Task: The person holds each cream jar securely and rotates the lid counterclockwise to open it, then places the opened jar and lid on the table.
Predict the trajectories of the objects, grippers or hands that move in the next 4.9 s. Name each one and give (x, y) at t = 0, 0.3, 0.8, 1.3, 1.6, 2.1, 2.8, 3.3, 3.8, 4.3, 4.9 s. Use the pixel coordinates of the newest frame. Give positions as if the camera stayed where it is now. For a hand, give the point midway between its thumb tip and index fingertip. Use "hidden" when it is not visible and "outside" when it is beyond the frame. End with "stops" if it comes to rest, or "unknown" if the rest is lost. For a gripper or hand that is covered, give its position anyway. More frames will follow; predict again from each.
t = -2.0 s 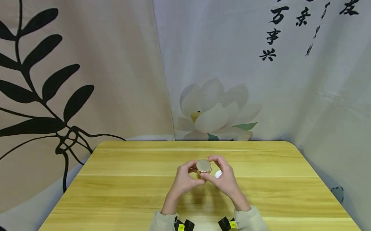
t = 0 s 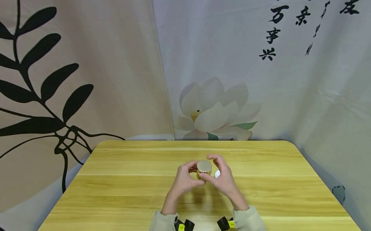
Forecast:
small gold cream jar: (203, 172) (202, 172) (203, 172) (203, 172) (203, 172) (201, 171) (186, 170) (180, 170) (177, 170) stops
gold lid with white lining: (204, 166) (204, 166) (204, 167) (205, 167) (205, 167) (210, 163) (228, 166) (239, 171) (246, 177) (250, 182) (250, 187)
left hand: (201, 172) (202, 172) (202, 172) (202, 172) (202, 172) (200, 172) (184, 171) (178, 171) (175, 172) stops
right hand: (200, 166) (199, 166) (201, 167) (199, 166) (199, 166) (205, 163) (224, 167) (235, 171) (239, 176) (241, 180) (241, 186)

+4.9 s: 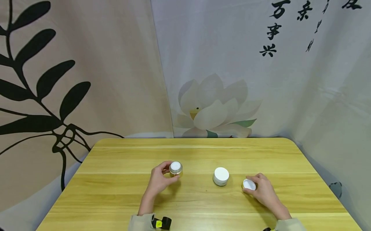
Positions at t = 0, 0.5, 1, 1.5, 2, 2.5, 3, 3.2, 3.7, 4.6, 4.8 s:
small gold cream jar: (176, 169) (175, 169) (174, 171) (175, 175) stops
left hand: (174, 170) (174, 171) (173, 172) (173, 175) (173, 177) (173, 178) (181, 170) (187, 168) (206, 172) (218, 177) (218, 177)

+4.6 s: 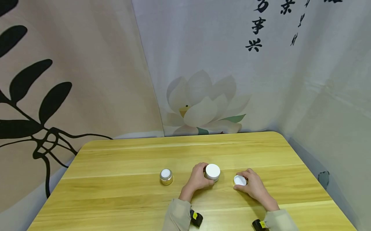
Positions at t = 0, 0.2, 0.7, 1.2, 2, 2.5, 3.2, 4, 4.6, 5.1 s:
frosted white cream jar: (212, 176) (212, 176) (208, 169) (204, 162) (200, 156) stops
white round lid: (213, 171) (212, 171) (208, 164) (204, 157) (201, 150) stops
left hand: (209, 174) (209, 174) (205, 169) (201, 161) (197, 154) stops
right hand: (231, 181) (232, 181) (231, 180) (231, 180) (227, 165) (214, 153) (196, 150) stops

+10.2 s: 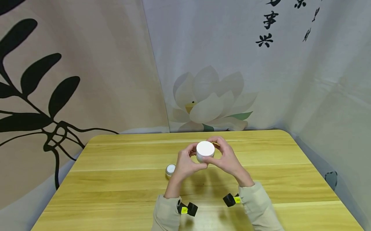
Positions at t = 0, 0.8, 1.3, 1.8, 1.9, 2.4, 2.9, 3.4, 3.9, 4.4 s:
white round lid: (206, 149) (215, 144) (223, 147) (228, 151) (228, 151) (229, 155) (227, 159) (226, 162) (226, 167) (225, 171)
right hand: (201, 150) (211, 145) (219, 148) (222, 150) (223, 151) (225, 156) (221, 159) (220, 161) (218, 166) (217, 170)

